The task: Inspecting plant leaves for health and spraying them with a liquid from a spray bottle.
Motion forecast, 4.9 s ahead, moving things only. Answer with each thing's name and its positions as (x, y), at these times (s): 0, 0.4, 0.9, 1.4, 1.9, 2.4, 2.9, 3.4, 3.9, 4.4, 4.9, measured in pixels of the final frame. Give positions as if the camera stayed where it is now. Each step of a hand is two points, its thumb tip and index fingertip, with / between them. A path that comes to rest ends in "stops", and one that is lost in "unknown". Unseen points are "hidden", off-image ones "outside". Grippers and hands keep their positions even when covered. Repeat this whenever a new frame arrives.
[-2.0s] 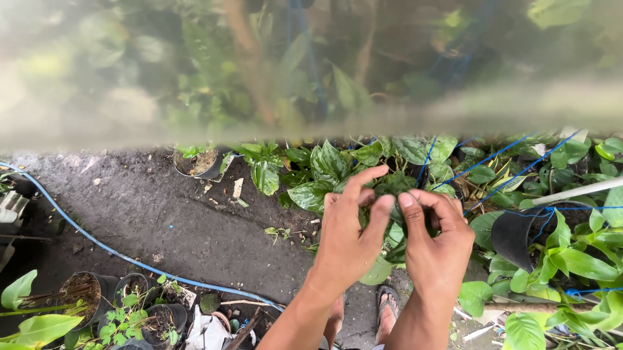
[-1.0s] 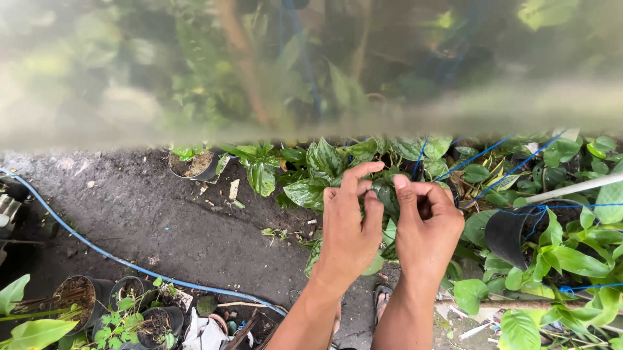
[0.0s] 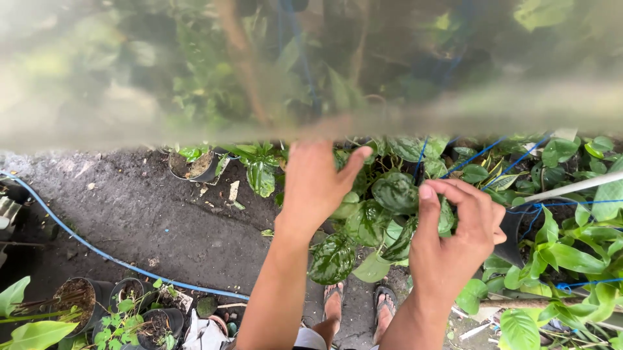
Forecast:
left hand: (367, 146)/(355, 135) (354, 176)/(354, 167) (404, 232)/(373, 196) (382, 230)/(387, 233) (410, 247)/(386, 231) (395, 250)/(391, 240) (399, 255)/(389, 273) (373, 262)/(375, 252) (381, 259)/(386, 261) (390, 260)/(385, 250) (392, 257)/(383, 238)
right hand: (423, 187)/(427, 184) (446, 207)/(459, 193) (414, 218)/(417, 213) (420, 221)/(429, 193) (421, 231)/(416, 220) (410, 231)/(421, 238) (410, 231)/(425, 255) (421, 247)/(427, 250) (393, 264)/(418, 229) outside unknown

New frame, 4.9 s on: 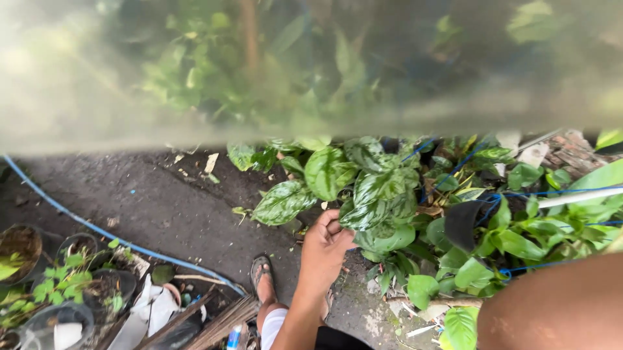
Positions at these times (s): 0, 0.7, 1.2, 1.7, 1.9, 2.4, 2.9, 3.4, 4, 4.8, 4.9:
pink spray bottle with white trigger head: hidden (409, 302) (427, 282) outside hidden hidden hidden hidden hidden hidden hidden
left hand: (352, 230)/(347, 214) (329, 231)/(333, 207) (353, 258)/(334, 226) outside outside (427, 220)/(435, 206) (324, 235)/(320, 218) (337, 237)/(339, 229) (313, 230)/(299, 222) (275, 226)/(275, 204) (252, 230)/(247, 211)

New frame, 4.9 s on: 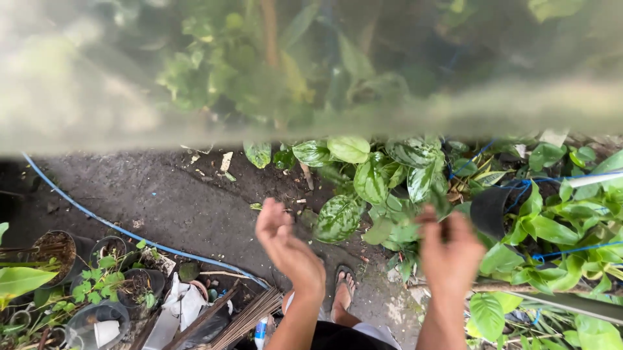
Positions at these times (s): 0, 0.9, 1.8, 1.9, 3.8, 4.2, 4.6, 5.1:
left hand: (288, 224)/(281, 206) (327, 149)/(337, 132) (404, 229)/(393, 223) (390, 225)/(388, 235) (608, 295)/(607, 279) (518, 333)/(517, 320) (554, 315)/(521, 279) (556, 292)/(523, 258)
right hand: (429, 221)/(422, 211) (447, 175)/(448, 154) (408, 219)/(407, 207) (403, 222)/(402, 209) outside outside outside outside

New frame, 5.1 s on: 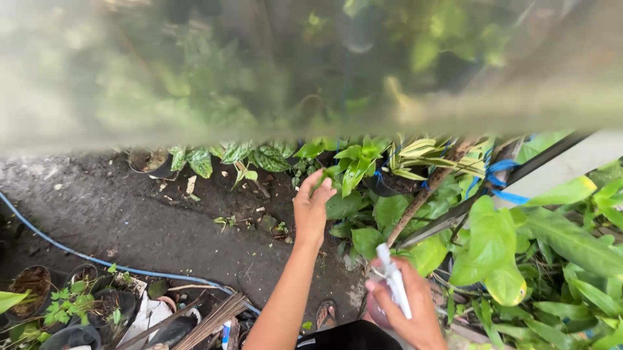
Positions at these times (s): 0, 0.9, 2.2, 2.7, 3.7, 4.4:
pink spray bottle with white trigger head: (386, 297) (433, 291) (412, 273) (397, 273) (439, 251) (621, 133)
left hand: (329, 182)/(323, 170) (319, 182)/(307, 164) (318, 162)/(310, 151) (357, 207)/(322, 181) (428, 282)/(426, 229) (529, 183)/(492, 128)
right hand: (369, 284)/(374, 265) (415, 269)/(419, 274) (403, 250)/(399, 254) (385, 251)/(384, 254) (426, 270)/(435, 259) (539, 241)/outside

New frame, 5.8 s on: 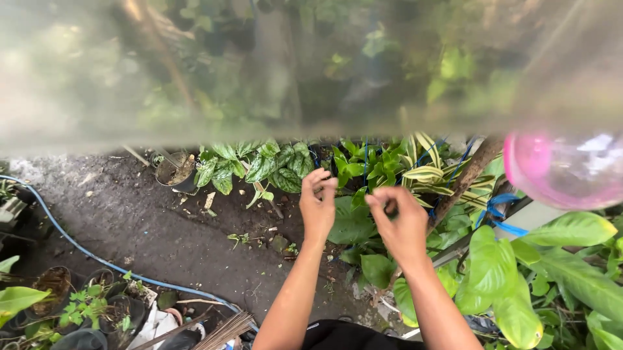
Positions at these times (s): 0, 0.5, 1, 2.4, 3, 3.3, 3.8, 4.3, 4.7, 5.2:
left hand: (333, 180)/(324, 170) (348, 201)/(336, 193) (354, 206)/(350, 193) (357, 204)/(359, 193) (353, 201)/(355, 195) (352, 201)/(357, 194) (355, 199)/(354, 193) (350, 197)/(350, 191) (353, 212)/(357, 207) (341, 177)/(334, 169)
right hand: (368, 199)/(375, 195) (367, 199)/(363, 191) (364, 200)/(362, 196) (366, 215)/(365, 195) (361, 201)/(362, 197) (362, 200)/(363, 201) (360, 199)/(363, 194) (371, 202)/(365, 195) (378, 194)/(392, 185) (376, 196)/(371, 189)

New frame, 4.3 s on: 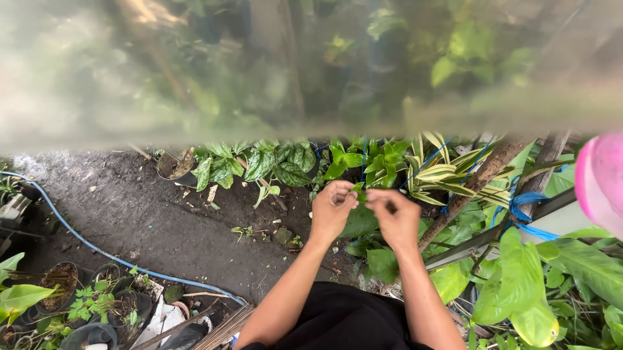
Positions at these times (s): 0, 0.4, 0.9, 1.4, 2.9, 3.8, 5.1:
left hand: (353, 196)/(353, 189) (356, 212)/(361, 206) (343, 175)/(335, 166) (342, 182)/(345, 177) (332, 168)/(343, 166) (330, 178)/(333, 170) (344, 180)/(344, 176)
right hand: (376, 202)/(369, 195) (383, 192)/(399, 183) (382, 196)/(376, 189) (348, 209)/(353, 184) (362, 185)/(357, 183) (361, 190)/(357, 182) (357, 205)/(353, 190)

